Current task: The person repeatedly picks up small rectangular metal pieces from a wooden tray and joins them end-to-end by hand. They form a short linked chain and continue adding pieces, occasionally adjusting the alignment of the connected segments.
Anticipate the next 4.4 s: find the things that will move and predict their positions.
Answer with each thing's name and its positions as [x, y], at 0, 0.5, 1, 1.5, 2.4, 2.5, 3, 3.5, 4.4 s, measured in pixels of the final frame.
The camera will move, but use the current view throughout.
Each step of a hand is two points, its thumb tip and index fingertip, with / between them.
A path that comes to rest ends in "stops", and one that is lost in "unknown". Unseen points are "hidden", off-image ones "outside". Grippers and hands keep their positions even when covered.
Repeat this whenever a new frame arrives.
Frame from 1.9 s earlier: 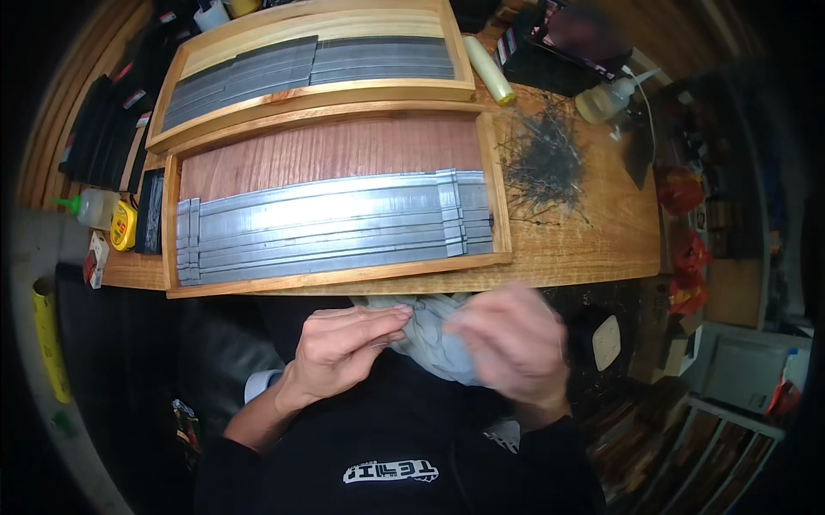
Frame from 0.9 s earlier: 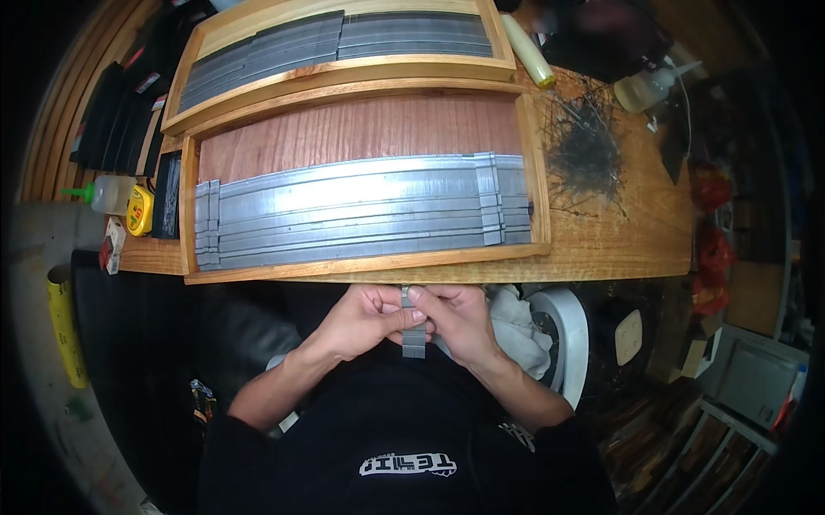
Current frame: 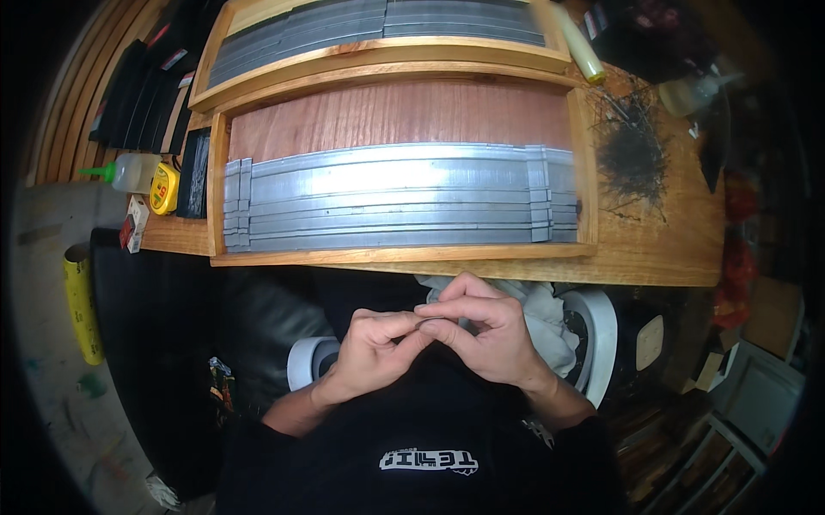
right hand: [426, 326]/[420, 308] [425, 335]/[423, 322] [426, 338]/[423, 323] [425, 336]/[424, 325] [428, 335]/[431, 317] [429, 334]/[431, 317] [430, 335]/[432, 319] [432, 333]/[435, 320] [439, 326]/[445, 313]

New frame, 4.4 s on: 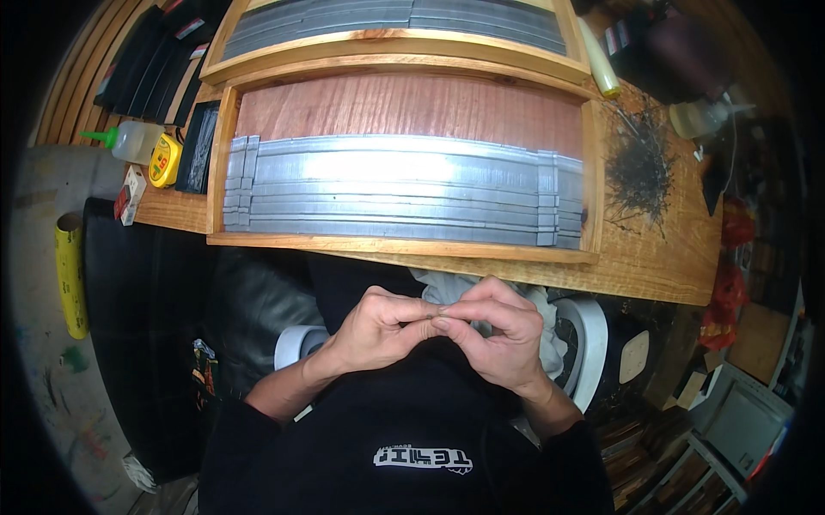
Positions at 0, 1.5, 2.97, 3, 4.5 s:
segmented band of grey metal pieces: [438, 313] hidden hidden hidden [435, 331]
left hand: [445, 328]/[452, 313] [448, 300]/[482, 277] [431, 331]/[437, 312] [431, 331]/[437, 312] [437, 342]/[446, 329]
right hand: [437, 323]/[444, 310] [451, 330]/[448, 312] [429, 331]/[424, 317] [430, 330]/[425, 316] [466, 360]/[472, 333]

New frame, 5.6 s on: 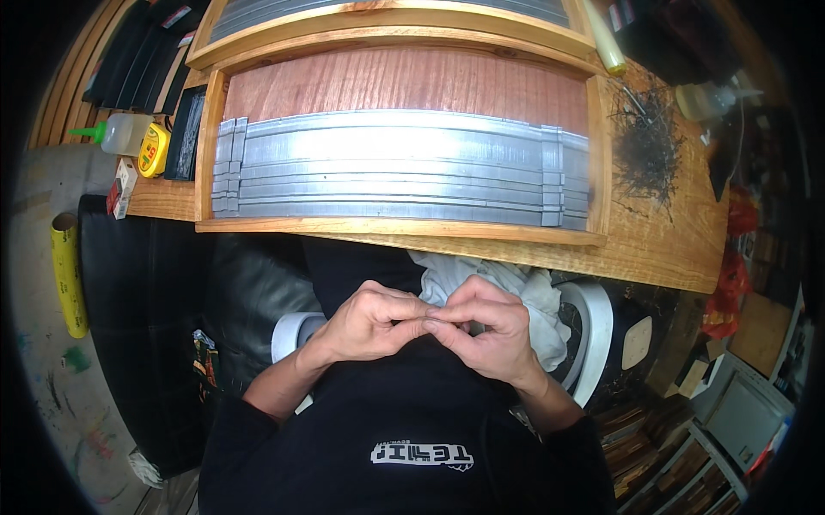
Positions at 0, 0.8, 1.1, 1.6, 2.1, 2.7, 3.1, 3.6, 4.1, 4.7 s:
left hand: [432, 328]/[443, 315] [434, 324]/[442, 311] [434, 324]/[445, 310] [433, 323]/[444, 310] [432, 325]/[444, 310] [435, 322]/[447, 307] [437, 323]/[448, 304] [441, 320]/[450, 302] [458, 311]/[473, 288] [455, 314]/[466, 300]
right hand: [430, 327]/[428, 310] [426, 322]/[423, 308] [427, 323]/[426, 308] [429, 321]/[428, 305] [429, 321]/[429, 307] [429, 321]/[432, 307] [432, 320]/[434, 308] [437, 316]/[438, 301] [656, 248]/[671, 236] [452, 317]/[452, 297]

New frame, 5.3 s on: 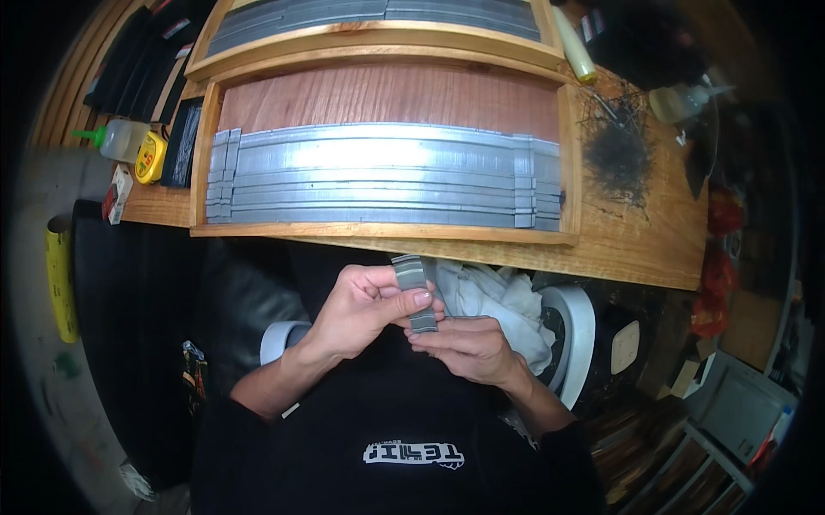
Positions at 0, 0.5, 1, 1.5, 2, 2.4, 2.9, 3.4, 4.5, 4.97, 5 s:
segmented band of grey metal pieces: [416, 294] [430, 324] [431, 312] [436, 296] [436, 304] [430, 300] [422, 320] [420, 319] [420, 332] stops
left hand: [424, 297]/[435, 291] [357, 300]/[445, 313] [330, 278]/[444, 296] [405, 247]/[447, 268] [444, 308]/[454, 296] [441, 291]/[447, 286] [435, 314]/[446, 306] [431, 314]/[443, 292] [431, 329]/[447, 302] [440, 331]/[444, 329] [440, 331]/[443, 330]
right hand: [420, 351]/[412, 338] [430, 340]/[422, 336] [432, 345]/[422, 343] [422, 342]/[418, 334] [422, 353]/[415, 344] [419, 350]/[416, 342] [442, 298]/[440, 297] [451, 299]/[455, 300] [456, 302]/[461, 296] [442, 307]/[456, 301] [441, 308]/[455, 301]

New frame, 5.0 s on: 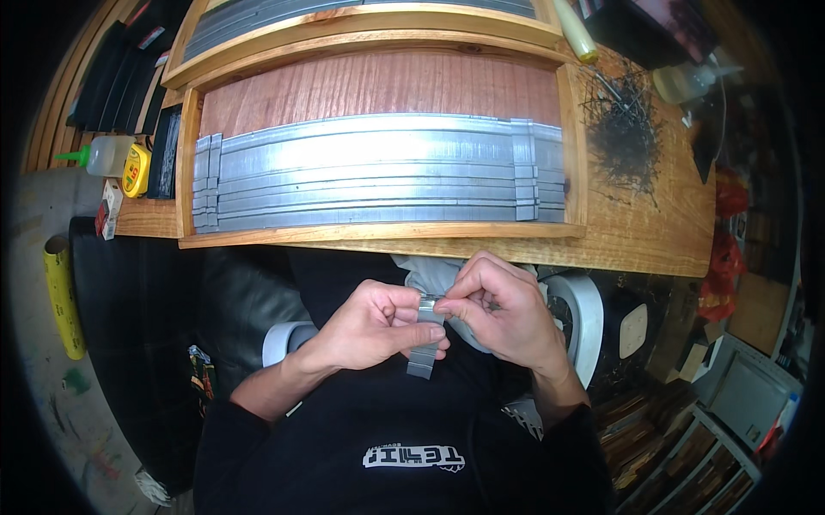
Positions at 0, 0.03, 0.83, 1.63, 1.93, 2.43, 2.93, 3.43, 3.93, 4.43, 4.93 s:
segmented band of grey metal pieces: [425, 336] [425, 336] [420, 330] [399, 296] [391, 291] [420, 307] [432, 301] [430, 300] [432, 300] [432, 300] [427, 326]
left hand: [439, 332]/[444, 329] [440, 332]/[443, 331] [434, 327]/[443, 317] [402, 290]/[403, 268] [388, 280]/[390, 257] [425, 298]/[433, 280] [445, 292]/[453, 281] [442, 293]/[452, 285] [446, 292]/[454, 286] [442, 293]/[449, 288] [436, 325]/[447, 322]
right hand: [441, 307]/[455, 300] [440, 308]/[454, 301] [447, 315]/[457, 310] [422, 307]/[431, 298] [438, 326]/[439, 312] [443, 355]/[444, 337] [420, 356]/[423, 342] [416, 352]/[420, 339] [418, 349]/[423, 339] [420, 360]/[427, 349] [425, 294]/[417, 295]

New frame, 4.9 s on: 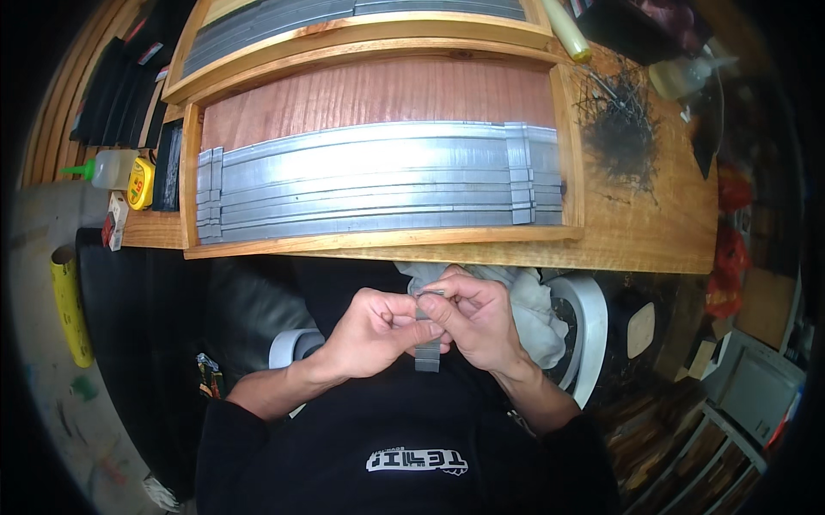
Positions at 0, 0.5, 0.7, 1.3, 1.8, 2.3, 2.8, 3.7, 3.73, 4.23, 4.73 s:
segmented band of grey metal pieces: [428, 331] [425, 322] [423, 309] [427, 325] [424, 336] [423, 336] [422, 334] [424, 330] [424, 330] [416, 323] [438, 303]
thin grey metal strip: hidden hidden hidden hidden hidden hidden hidden [446, 297] [447, 297] [482, 339] hidden
left hand: [437, 330]/[448, 327] [437, 315]/[448, 314] [435, 301]/[443, 299] [435, 325]/[446, 320] [434, 336]/[444, 329] [434, 334]/[448, 321] [433, 333]/[447, 320] [435, 330]/[445, 326] [435, 331]/[446, 325] [430, 322]/[442, 314] [449, 320]/[459, 304]
right hand: [425, 300]/[418, 301] [428, 294]/[416, 293] [427, 285]/[419, 289] [426, 306]/[418, 293] [426, 316]/[426, 295] [428, 313]/[430, 296] [428, 309]/[431, 295] [437, 307]/[441, 293] [438, 307]/[440, 293] [517, 283]/[511, 275] [488, 303]/[487, 292]

